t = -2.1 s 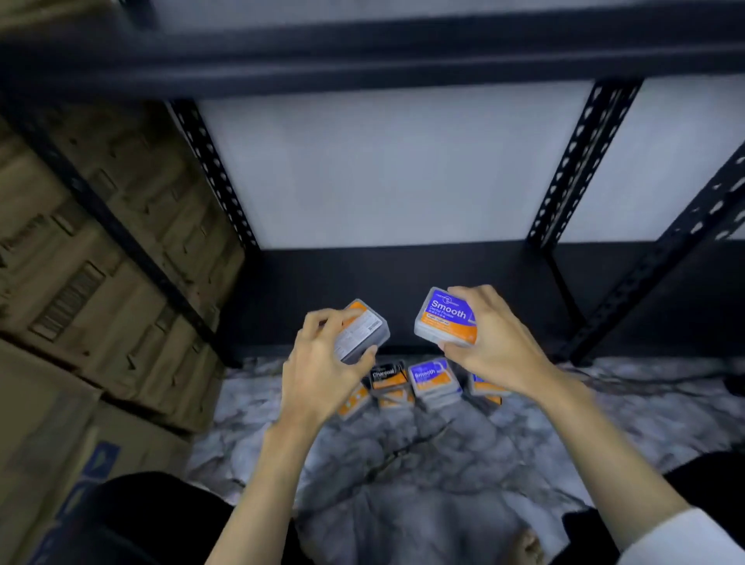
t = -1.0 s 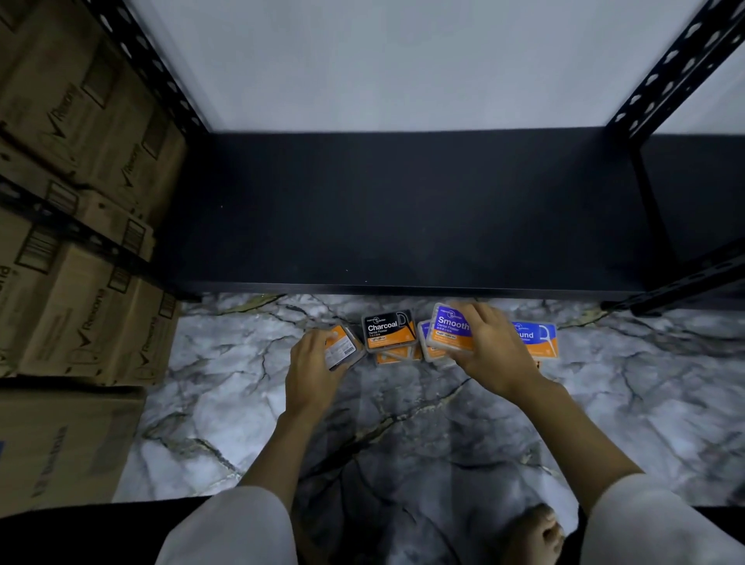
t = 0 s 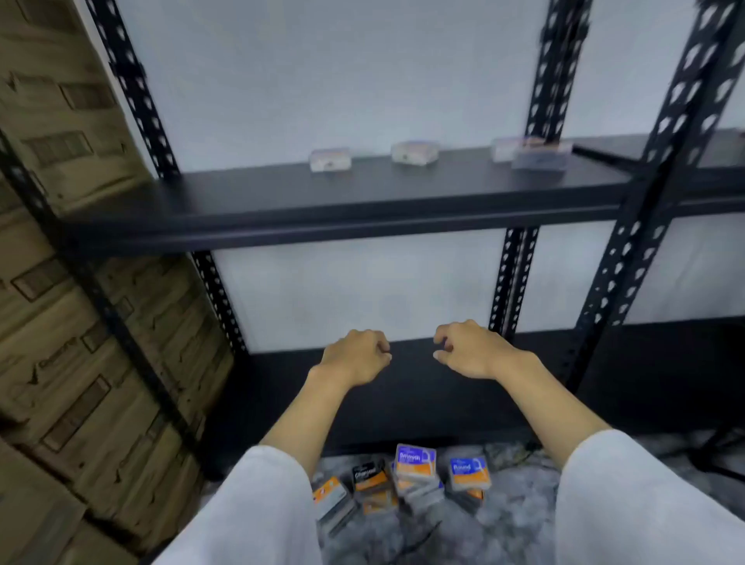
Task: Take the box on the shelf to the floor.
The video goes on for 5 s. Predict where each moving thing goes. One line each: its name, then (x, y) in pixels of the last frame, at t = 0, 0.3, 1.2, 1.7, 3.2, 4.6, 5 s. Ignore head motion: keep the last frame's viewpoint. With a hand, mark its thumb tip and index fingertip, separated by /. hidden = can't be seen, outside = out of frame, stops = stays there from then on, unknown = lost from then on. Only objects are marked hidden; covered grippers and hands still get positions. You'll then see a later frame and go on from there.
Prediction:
blue Round floss pick box: (414, 153) (414, 153) (414, 153) (430, 160) (406, 372) (411, 453) (411, 453)
black Charcoal floss pick box: (541, 157) (541, 157) (541, 157) (518, 153) (461, 372) (467, 457) (467, 457)
left hand: (391, 346)/(391, 342) (421, 221)/(426, 226) (435, 162)/(427, 135) (438, 165)/(437, 145) (414, 392)/(410, 360) (411, 416)/(411, 406) (395, 313)/(400, 315)
right hand: (436, 345)/(434, 332) (480, 230)/(476, 226) (511, 158)/(534, 126) (508, 154)/(518, 131) (453, 394)/(454, 358) (462, 427)/(456, 406) (452, 308)/(444, 300)

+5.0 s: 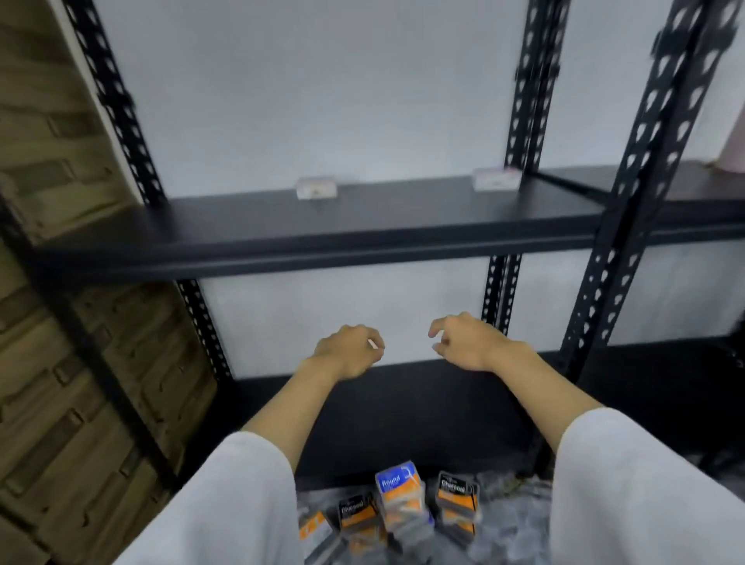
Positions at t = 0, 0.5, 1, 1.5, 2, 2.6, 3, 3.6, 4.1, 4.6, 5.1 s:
blue Round floss pick box: (317, 188) (317, 188) (317, 188) (337, 187) (335, 187) (313, 183) (301, 320) (304, 493) (309, 513) (309, 509) (308, 505)
purple Smooth floss pick box: (497, 179) (497, 179) (497, 179) (409, 183) (389, 193) (381, 202) (379, 318) (354, 460) (346, 500) (346, 501) (350, 496)
left hand: (379, 342)/(384, 343) (358, 176)/(359, 184) (345, 176)/(338, 163) (338, 188)/(339, 174) (344, 193)/(340, 177) (331, 196)/(318, 169) (316, 342)/(307, 299) (314, 516)/(301, 479) (319, 536)/(307, 502) (320, 530)/(308, 498) (337, 492)/(338, 482)
right hand: (435, 336)/(428, 327) (442, 178)/(437, 179) (456, 175)/(469, 159) (403, 174)/(400, 165) (378, 201)/(377, 176) (364, 224)/(371, 187) (363, 352)/(369, 308) (346, 479)/(346, 440) (340, 513)/(339, 474) (339, 507)/(335, 475) (386, 467)/(384, 451)

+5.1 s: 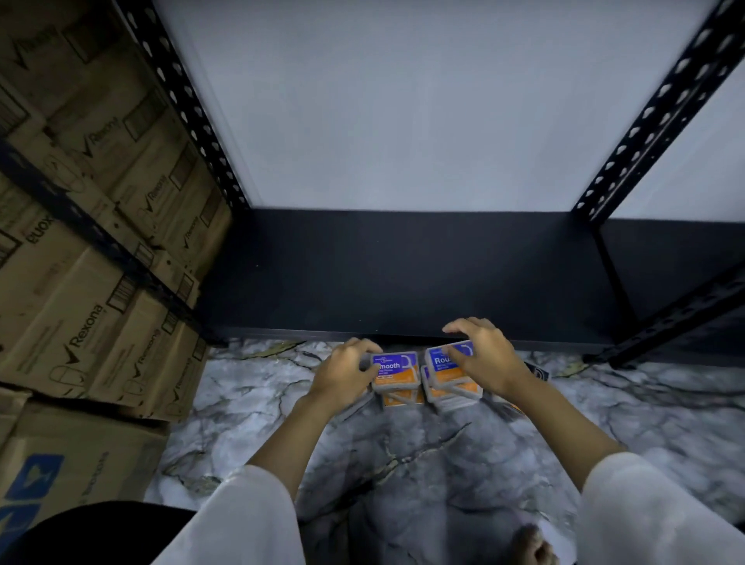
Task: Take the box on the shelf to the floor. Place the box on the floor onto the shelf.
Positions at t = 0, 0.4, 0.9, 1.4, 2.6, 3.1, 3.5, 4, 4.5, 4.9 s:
blue Round floss pick box: (451, 362) (451, 362) (463, 361) (471, 332) outside outside outside outside outside outside
purple Smooth floss pick box: (393, 369) (396, 367) (398, 371) (391, 334) outside outside outside outside outside outside
left hand: (378, 363)/(379, 352) (395, 384)/(381, 339) (400, 388)/(394, 344) (398, 357)/(388, 312) outside outside outside outside unknown
right hand: (446, 347)/(444, 327) (432, 385)/(454, 332) (437, 374)/(470, 332) (443, 351)/(491, 301) outside outside outside outside outside outside

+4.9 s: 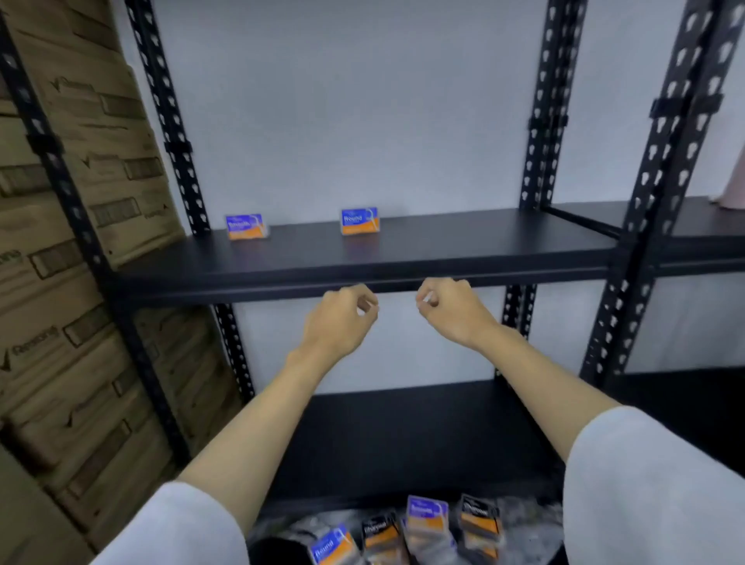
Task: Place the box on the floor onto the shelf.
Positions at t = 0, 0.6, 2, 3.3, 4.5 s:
purple Smooth floss pick box: (427, 514) (433, 508) (381, 378) (248, 223) (250, 232)
black Charcoal floss pick box: (480, 515) (477, 510) (449, 377) (377, 218) (444, 204)
left hand: (379, 315)/(382, 313) (431, 499)/(427, 486) (413, 376)/(377, 346) (276, 227)/(238, 208) (348, 241)/(336, 244)
right hand: (425, 310)/(421, 313) (482, 497)/(480, 492) (445, 396)/(452, 348) (374, 232)/(377, 192) (441, 223)/(450, 186)

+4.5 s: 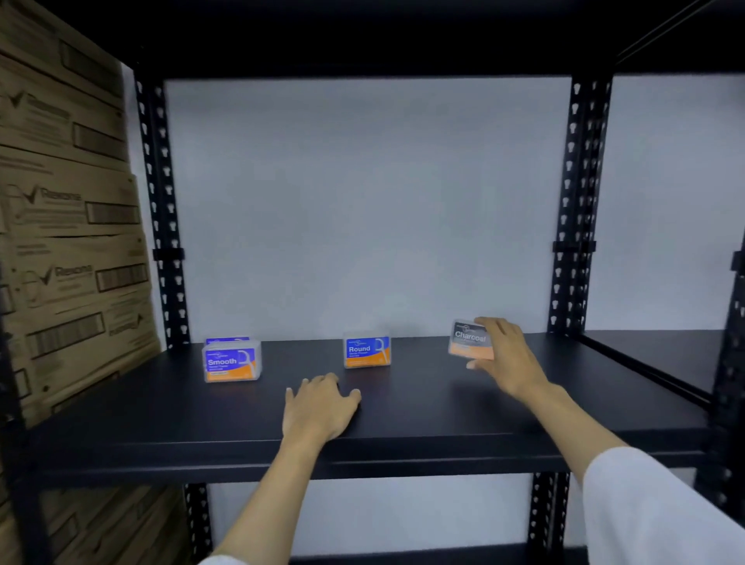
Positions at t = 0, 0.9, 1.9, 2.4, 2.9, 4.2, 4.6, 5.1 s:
black Charcoal floss pick box: (471, 340) (486, 348) stops
purple Smooth floss pick box: outside outside outside outside outside outside (341, 541) (217, 392)
blue Round floss pick box: outside outside outside outside outside outside (507, 542) (410, 414)
left hand: (354, 387)/(337, 386) (353, 385)/(337, 381) (392, 480)/(395, 466) outside outside outside (395, 543)/(291, 472) (258, 400)/(177, 369)
right hand: (469, 366)/(478, 320) (492, 355)/(490, 335) (496, 462)/(489, 460) outside outside outside (459, 554)/(500, 465) (376, 429)/(409, 367)

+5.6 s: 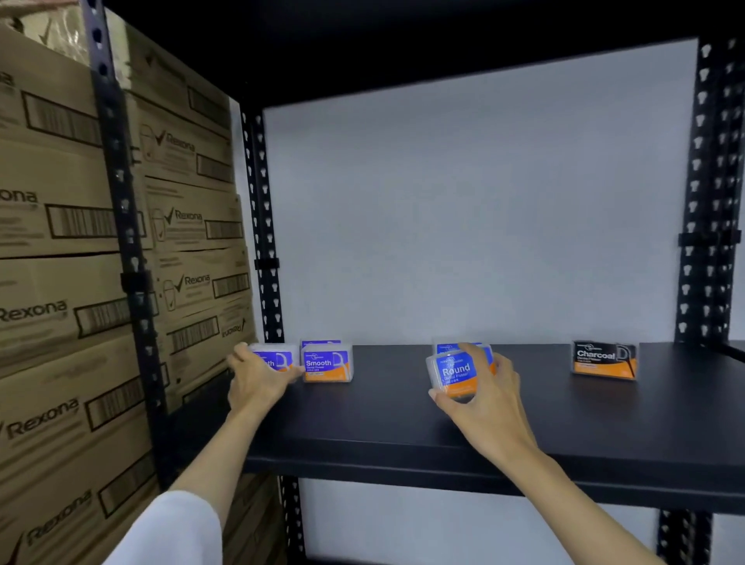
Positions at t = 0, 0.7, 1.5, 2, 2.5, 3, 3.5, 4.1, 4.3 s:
blue Round floss pick box: (459, 372) (438, 364) (427, 364) (431, 367) (431, 367) hidden hidden hidden hidden
left hand: (303, 371)/(249, 349) (357, 393)/(344, 387) (358, 392)/(344, 386) (353, 398)/(354, 400) outside outside outside outside outside
right hand: (435, 387)/(460, 340) (412, 381)/(443, 341) (433, 377)/(427, 339) (450, 392)/(450, 392) outside outside outside outside outside

